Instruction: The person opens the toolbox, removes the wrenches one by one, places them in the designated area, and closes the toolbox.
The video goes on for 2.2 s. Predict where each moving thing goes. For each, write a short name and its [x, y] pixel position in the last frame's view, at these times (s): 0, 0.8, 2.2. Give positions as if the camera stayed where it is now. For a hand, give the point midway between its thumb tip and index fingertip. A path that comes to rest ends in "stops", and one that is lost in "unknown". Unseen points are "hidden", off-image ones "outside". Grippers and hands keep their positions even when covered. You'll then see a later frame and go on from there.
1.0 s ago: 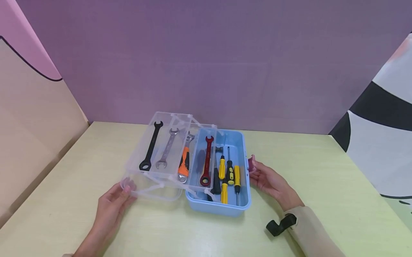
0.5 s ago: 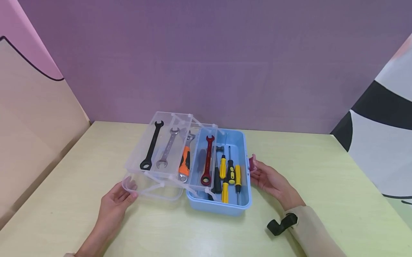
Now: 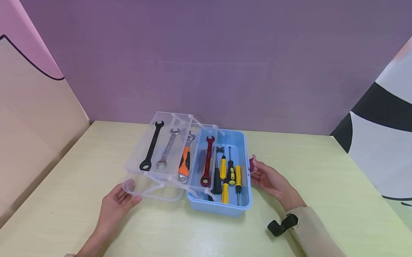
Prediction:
right hand: [257, 160] [266, 144] [217, 136]

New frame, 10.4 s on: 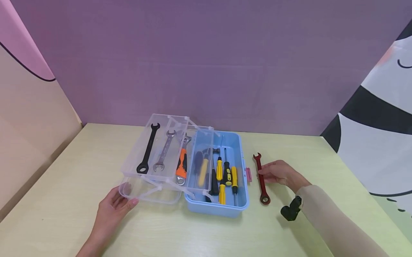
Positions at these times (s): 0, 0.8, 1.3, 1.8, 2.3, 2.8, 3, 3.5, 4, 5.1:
right hand: [264, 169] [263, 173] [264, 173] [266, 169] [265, 157] [258, 149] [254, 145] [239, 138] [224, 135] [195, 146]

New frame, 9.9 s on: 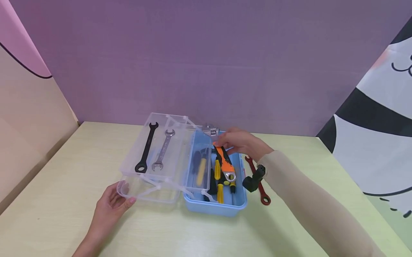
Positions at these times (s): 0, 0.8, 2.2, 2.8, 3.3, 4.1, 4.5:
orange-handled adjustable wrench: [220, 152] [245, 157] [269, 172] [276, 178] [276, 180] stops
right hand: [222, 143] [244, 147] [268, 162] [274, 169] [276, 171] [279, 173] [280, 174]

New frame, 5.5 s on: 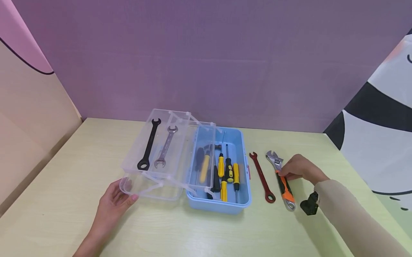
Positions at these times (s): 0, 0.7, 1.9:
right hand: [285, 173] [285, 155] unknown

